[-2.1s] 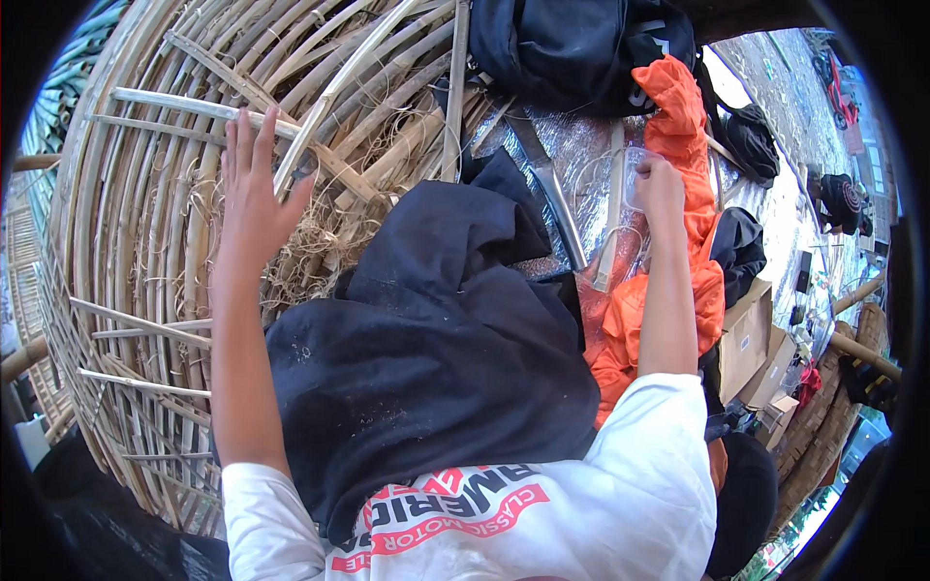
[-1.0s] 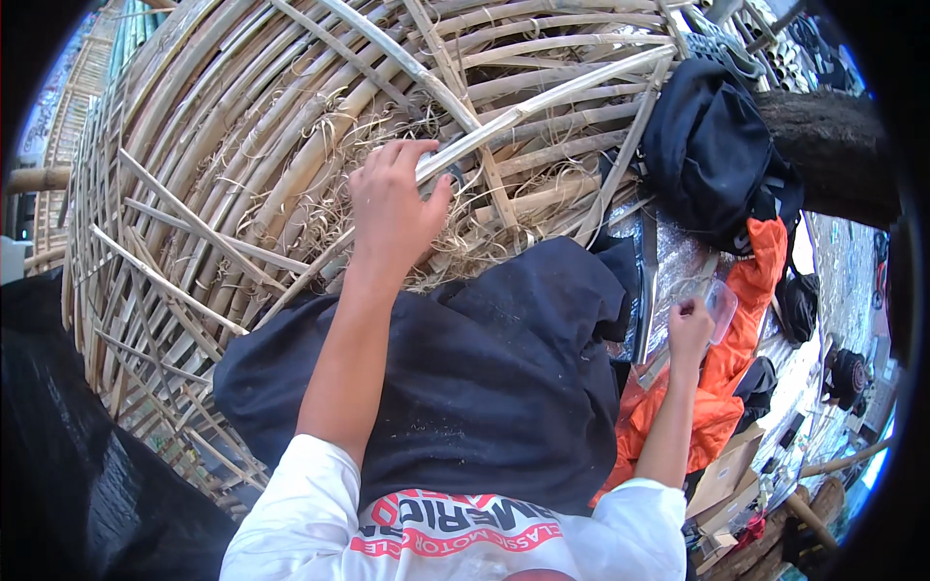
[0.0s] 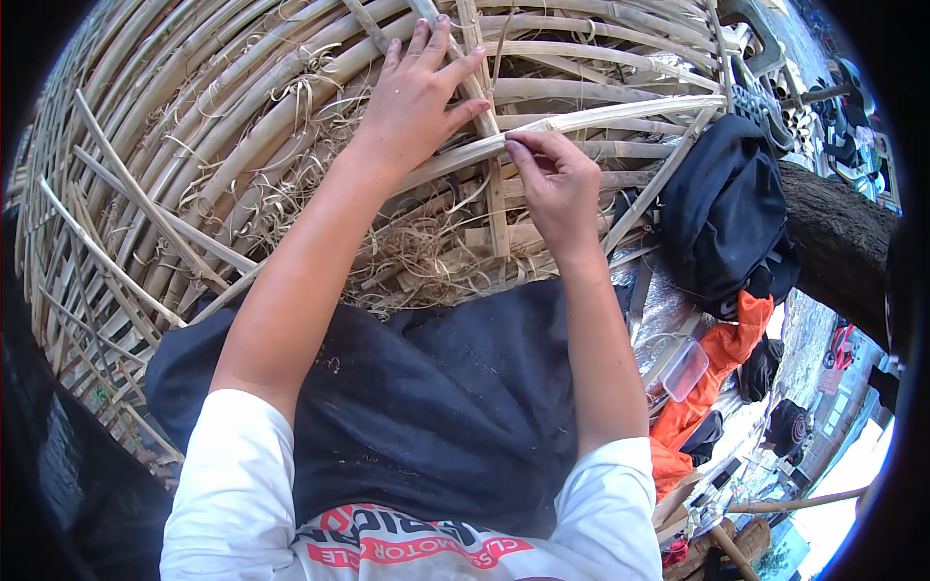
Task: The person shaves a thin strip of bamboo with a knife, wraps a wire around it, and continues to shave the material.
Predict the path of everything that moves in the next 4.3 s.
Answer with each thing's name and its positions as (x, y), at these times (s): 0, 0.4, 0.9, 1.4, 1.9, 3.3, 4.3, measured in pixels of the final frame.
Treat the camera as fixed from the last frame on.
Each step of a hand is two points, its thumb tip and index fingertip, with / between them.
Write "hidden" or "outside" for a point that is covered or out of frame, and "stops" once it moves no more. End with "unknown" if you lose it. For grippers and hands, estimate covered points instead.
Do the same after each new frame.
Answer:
short pale bamboo strip: (436, 26) (433, 27) (411, 16) (402, 4) (410, 35) (413, 25) (393, 19)
long bamboo strip: (453, 160) (445, 163) (459, 149) (376, 206) (375, 202) (382, 197) (379, 195)
left hand: (485, 101)/(483, 47) (488, 103)/(483, 45) (480, 171)/(473, 65) (513, 149)/(488, 69) (499, 148)/(500, 121) (498, 147)/(490, 135) (506, 140)/(489, 136)
right hand: (513, 146)/(511, 136) (506, 147)/(504, 135) (508, 145)/(507, 131) (511, 141)/(511, 126) (517, 148)/(512, 119) (509, 157)/(503, 122) (585, 350)/(597, 338)

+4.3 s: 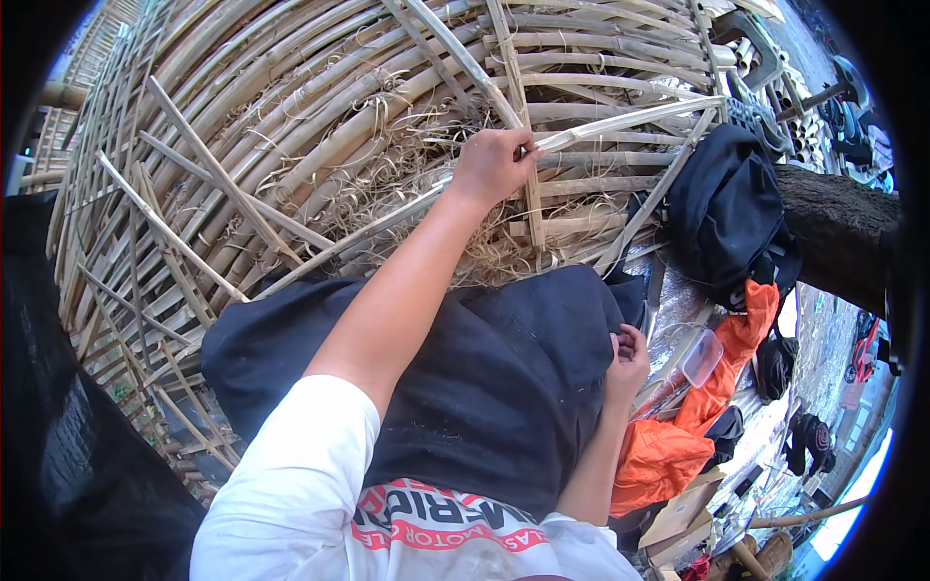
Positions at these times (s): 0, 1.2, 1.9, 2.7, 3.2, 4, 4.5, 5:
short pale bamboo strip: (462, 55) (451, 43) (462, 44) (482, 33) outside (488, 57) stops
long bamboo strip: (439, 195) (444, 193) (421, 207) (427, 215) (431, 217) (433, 208) stops
left hand: (541, 153)/(528, 150) (547, 149)/(534, 147) (460, 266)/(457, 255) (441, 274)/(444, 266) (431, 275)/(430, 271) (426, 268)/(424, 262) stops
right hand: (611, 337)/(621, 326) (638, 273)/(651, 252) (524, 135)/(540, 113) (532, 124)/(547, 108) (541, 97)/(561, 93) (528, 130)/(543, 116) (527, 130)/(547, 119) (527, 130)/(551, 120)

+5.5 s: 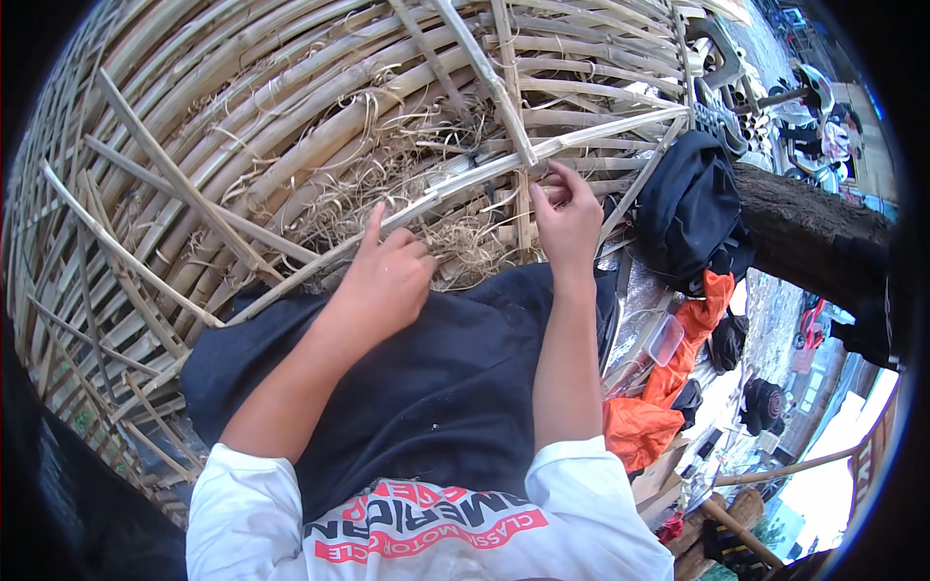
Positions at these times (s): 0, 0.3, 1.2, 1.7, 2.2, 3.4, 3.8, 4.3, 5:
short pale bamboo strip: (481, 61) (472, 60) (445, 26) (444, 26) (442, 26) (451, 33) (454, 40) (438, 17) (434, 13)
long bamboo strip: (421, 206) (424, 202) (469, 166) (465, 167) (463, 168) (427, 197) (427, 199) (405, 205) (407, 196)
left hand: (416, 283)/(417, 275) (426, 261)/(425, 256) (511, 148)/(507, 139) (507, 150)/(500, 142) (507, 155)/(500, 148) (514, 164)/(514, 149) (516, 164)/(511, 154) (512, 153)/(505, 153) (511, 150)/(496, 150)
right hand: (533, 188)/(550, 169) (517, 177)/(531, 158) (516, 169)/(514, 149) (502, 171)/(499, 146) (512, 164)/(512, 144) (522, 154)/(521, 153) (521, 153)/(521, 152) (638, 196)/(630, 187) (594, 346)/(612, 340)

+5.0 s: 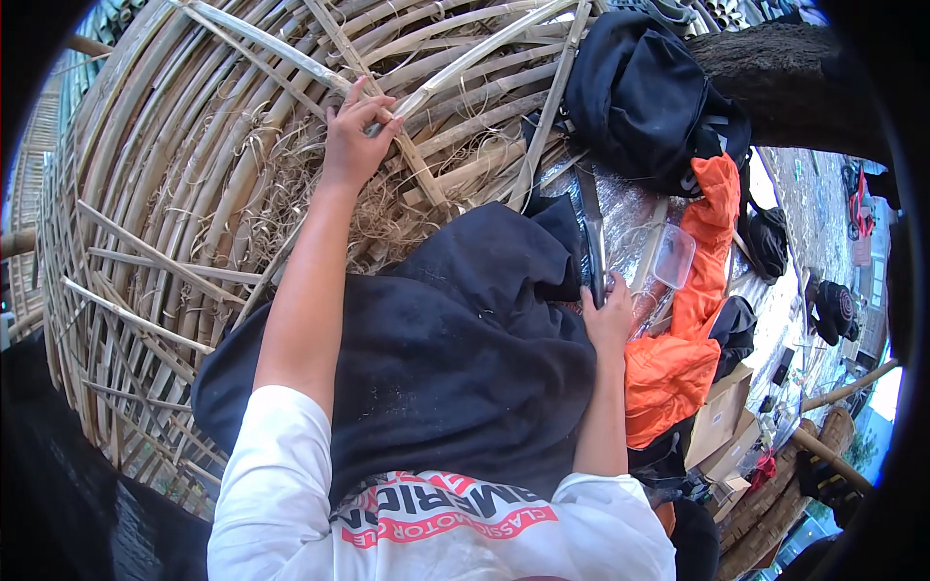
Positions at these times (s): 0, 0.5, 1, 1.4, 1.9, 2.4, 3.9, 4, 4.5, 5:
knife with metal handle: (593, 232) (610, 246) (595, 152) (455, 130) (426, 159) (422, 155) (502, 104) (493, 123) (468, 135) (463, 137)
short pale bamboo strip: (279, 48) (294, 53) (297, 61) (295, 63) (288, 46) (290, 50) (287, 52) (290, 56) (299, 64) (304, 69)
left hand: (399, 120)/(385, 127) (403, 121)/(388, 127) (403, 120)/(390, 126) (406, 122)/(395, 128) (411, 121)/(404, 120) (408, 120)/(403, 118) (404, 131)/(395, 105) (403, 130)/(399, 106) (399, 129)/(397, 110) (397, 132)/(384, 129)
right hand: (591, 286)/(612, 275) (592, 293)/(608, 286) (568, 219)/(575, 210) (425, 214)/(458, 184) (404, 220)/(433, 201) (399, 220)/(428, 200) (492, 185)/(514, 158) (497, 194)/(514, 167) (475, 200)/(490, 176) (470, 200)/(485, 176)

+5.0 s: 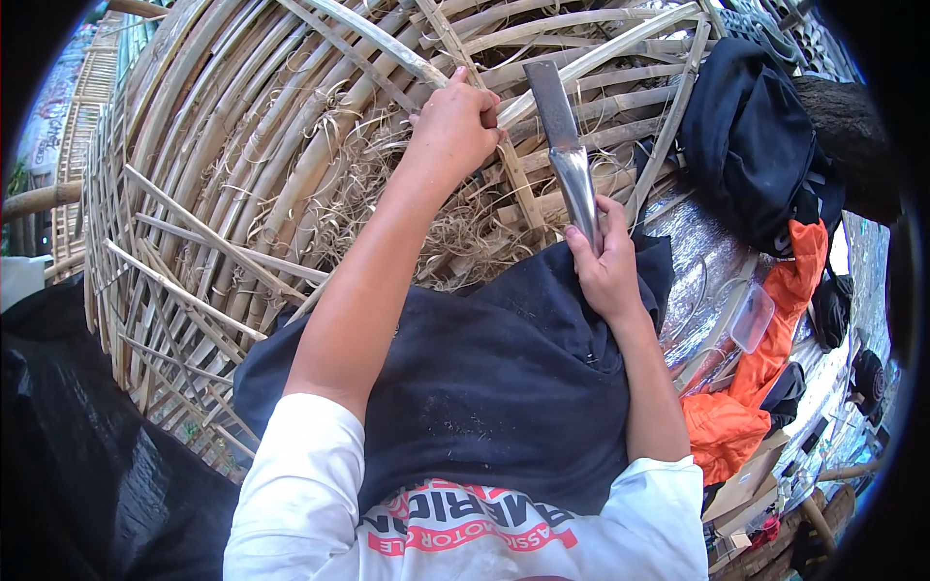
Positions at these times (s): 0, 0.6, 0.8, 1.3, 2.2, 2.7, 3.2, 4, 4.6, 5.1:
knife with metal handle: (567, 151) (574, 154) (576, 154) (570, 165) (562, 162) (549, 175) (537, 184) stops
short pale bamboo strip: (389, 46) (370, 35) (376, 38) (378, 44) (381, 47) (388, 48) (392, 53) (400, 60) stops
left hand: (495, 133)/(480, 128) (498, 135)/(488, 133) (502, 139)/(488, 128) (502, 150)/(473, 102) (508, 156)/(487, 100) (517, 163)/(485, 101) (513, 169)/(491, 96) (515, 166)/(490, 95) (518, 166)/(495, 95) (517, 167)/(499, 95)
right hand: (570, 229)/(588, 203) (573, 232)/(593, 208) (578, 231)/(597, 203) (576, 240)/(599, 195) (572, 238)/(592, 192) (568, 242)/(580, 188) (560, 248)/(562, 197) (562, 246)/(565, 200) stops

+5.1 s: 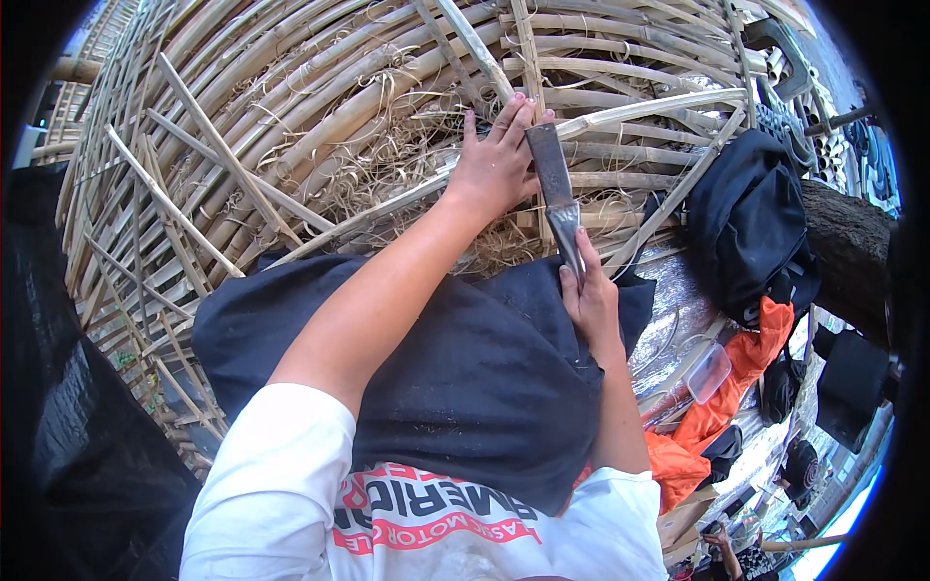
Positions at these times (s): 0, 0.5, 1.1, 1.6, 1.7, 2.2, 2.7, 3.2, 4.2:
short pale bamboo strip: (478, 49) (478, 53) (482, 52) (485, 55) (480, 57) (486, 60) (488, 60) (488, 61) (491, 69)

